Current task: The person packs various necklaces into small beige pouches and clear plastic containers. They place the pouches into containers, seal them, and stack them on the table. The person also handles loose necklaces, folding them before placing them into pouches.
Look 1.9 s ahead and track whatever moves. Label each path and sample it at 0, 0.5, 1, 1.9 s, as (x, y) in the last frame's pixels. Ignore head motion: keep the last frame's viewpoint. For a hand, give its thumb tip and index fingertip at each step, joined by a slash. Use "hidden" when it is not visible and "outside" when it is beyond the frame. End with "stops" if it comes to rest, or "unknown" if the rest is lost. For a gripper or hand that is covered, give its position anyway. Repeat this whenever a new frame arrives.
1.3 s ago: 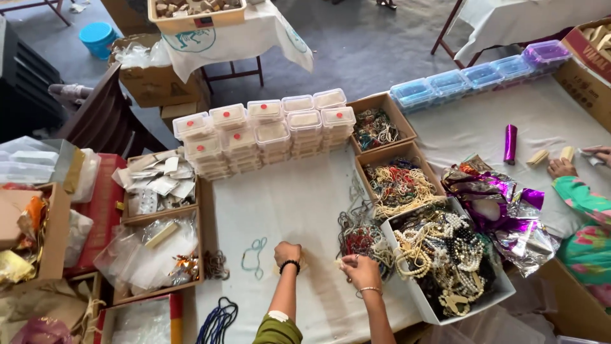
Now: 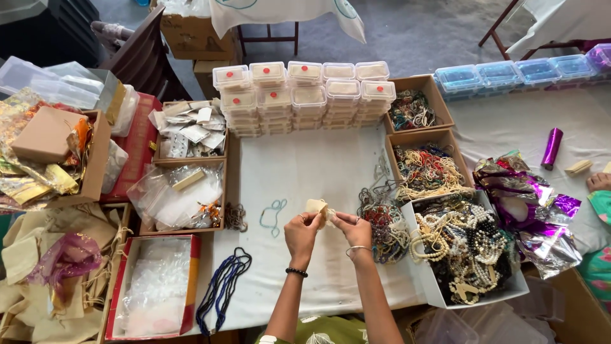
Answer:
small beige cloth pouch: (319, 211) (324, 218) (321, 219) (324, 228)
left hand: (319, 214)/(316, 214) (317, 218)/(318, 217) (326, 225)/(325, 223) (311, 238)/(315, 230)
right hand: (333, 218)/(335, 213) (335, 223)/(337, 218) (331, 227)/(334, 222) (340, 234)/(331, 226)

